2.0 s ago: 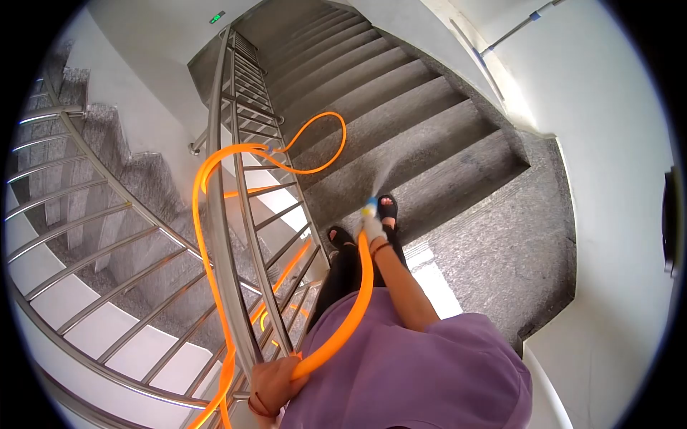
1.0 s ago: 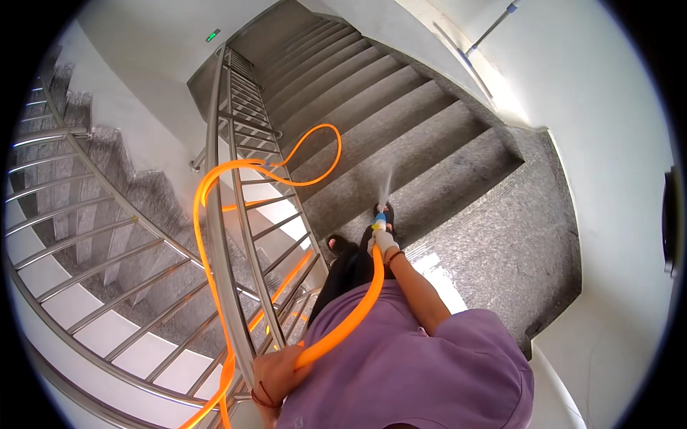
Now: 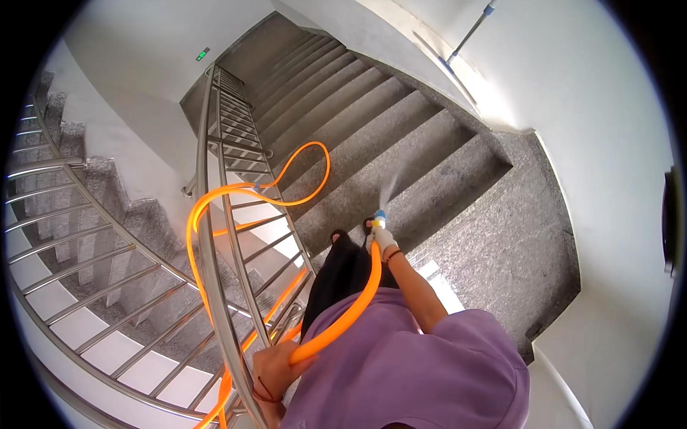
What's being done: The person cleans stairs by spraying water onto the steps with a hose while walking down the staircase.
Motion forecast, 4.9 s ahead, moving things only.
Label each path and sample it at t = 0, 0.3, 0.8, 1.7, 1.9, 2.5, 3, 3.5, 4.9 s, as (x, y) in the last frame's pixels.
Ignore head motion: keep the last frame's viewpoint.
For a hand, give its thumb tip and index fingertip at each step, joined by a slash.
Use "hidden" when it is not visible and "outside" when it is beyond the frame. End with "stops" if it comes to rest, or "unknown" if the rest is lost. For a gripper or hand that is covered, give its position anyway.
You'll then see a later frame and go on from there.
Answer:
orange hose with blue spray nozzle: (353, 313) (328, 316) (299, 304) (333, 277) (367, 267) (417, 251) (416, 258) (399, 264) (403, 266)
left hand: (316, 359)/(298, 351) (281, 360)/(263, 350) (248, 339)/(232, 330) (288, 323)/(268, 316) (323, 313)/(302, 306) (397, 289)/(376, 282) (394, 287)/(372, 283) (367, 304)/(342, 297) (371, 307)/(343, 301)
right hand: (374, 227)/(374, 232) (351, 239)/(353, 242) (342, 245)/(342, 248) (384, 205)/(384, 204) (413, 197)/(411, 196) (438, 182)/(436, 185) (441, 194)/(442, 198) (425, 197)/(422, 199) (425, 184)/(426, 189)

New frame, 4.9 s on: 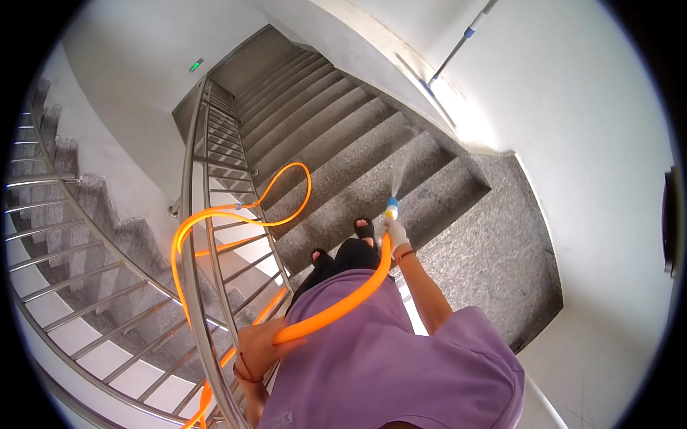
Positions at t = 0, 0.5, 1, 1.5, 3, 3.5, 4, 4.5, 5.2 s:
orange hose with blue spray nozzle: (352, 301) (367, 300) (354, 300) (346, 296) (232, 250) (253, 233) (235, 242) (245, 235) (281, 210)
left hand: (308, 341)/(285, 334) (313, 337)/(292, 330) (301, 339)/(281, 330) (292, 335)/(271, 328) (194, 265)/(191, 266) (211, 241)/(209, 240) (191, 245)/(189, 244) (203, 248)/(200, 245) (236, 219)/(232, 216)
right hand: (386, 219)/(387, 223) (401, 220)/(403, 226) (385, 226)/(387, 231) (369, 224)/(372, 228) (253, 220)/(253, 222) (284, 189)/(285, 192) (238, 234)/(238, 236) (270, 200)/(269, 202) (305, 175)/(304, 177)

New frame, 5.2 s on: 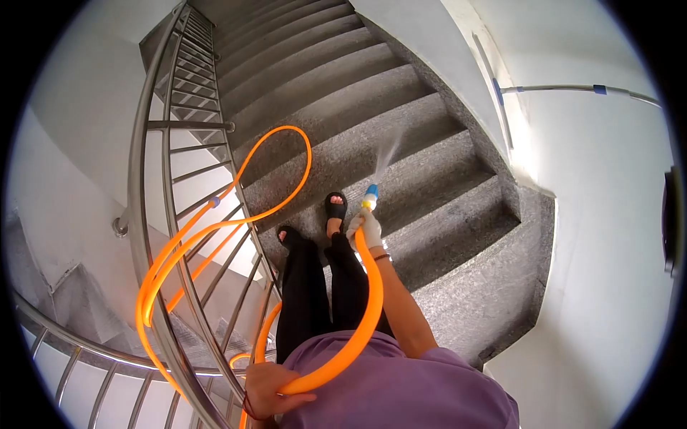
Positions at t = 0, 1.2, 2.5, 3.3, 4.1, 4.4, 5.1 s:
orange hose with blue spray nozzle: (366, 328) (381, 332) (268, 344) (220, 310) (238, 306) (267, 297) (261, 306)
left hand: (316, 395)/(298, 380) (303, 382)/(289, 366) (184, 406)/(192, 398) (177, 365)/(176, 357) (191, 366)/(189, 357) (212, 365)/(209, 354) (210, 372)/(206, 362)
right hand: (363, 209)/(361, 216) (396, 214)/(394, 223) (241, 265)/(244, 273) (222, 215)/(225, 219) (238, 208)/(241, 213) (274, 186)/(276, 191) (264, 194)/(264, 202)

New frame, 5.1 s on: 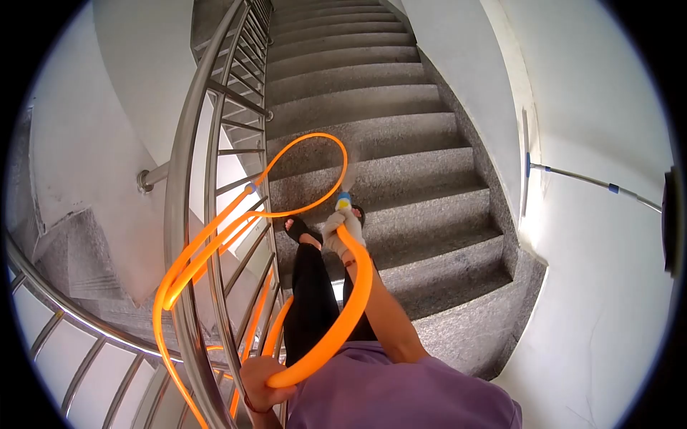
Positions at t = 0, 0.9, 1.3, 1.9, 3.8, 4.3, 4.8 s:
orange hose with blue spray nozzle: (347, 320) (267, 412) (193, 385) (118, 378) (235, 283) stops
left hand: (302, 387)/(288, 375) outside outside outside (159, 226)/(142, 224) stops
right hand: (343, 207)/(343, 216) (293, 268)/(293, 277) (259, 299)/(245, 266) (77, 281)/(74, 258) (170, 144)/(175, 139) stops

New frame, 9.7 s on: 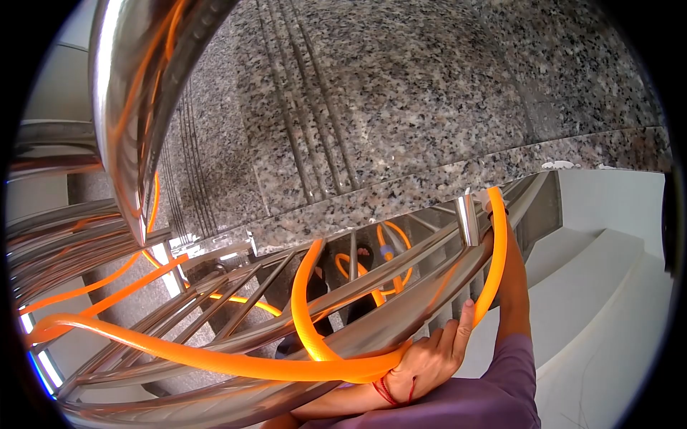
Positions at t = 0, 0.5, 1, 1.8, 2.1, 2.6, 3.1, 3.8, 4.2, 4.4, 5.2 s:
orange hose with blue spray nozzle: (333, 370) (337, 369) (457, 300) (469, 401) (445, 368) (448, 364) (423, 350) (405, 324) (403, 338) (405, 336) (397, 321)
left hand: (456, 335)/(465, 303) (453, 332)/(461, 298) (460, 365)/(479, 333) outside outside/(404, 406) (406, 419)/(417, 395) (407, 415)/(411, 390) (380, 396)/(382, 374) (381, 397)/(383, 377) (363, 409)/(366, 387) (372, 397)/(366, 383)
right hand: (472, 187)/(476, 188) (465, 184)/(470, 184) (487, 186)/(488, 187) (512, 313)/(517, 312) (486, 297)/(489, 295) (487, 293)/(490, 292) (450, 296)/(453, 292) (439, 284)/(443, 281) (437, 312)/(441, 310) (437, 306)/(442, 302) (431, 289)/(436, 286)

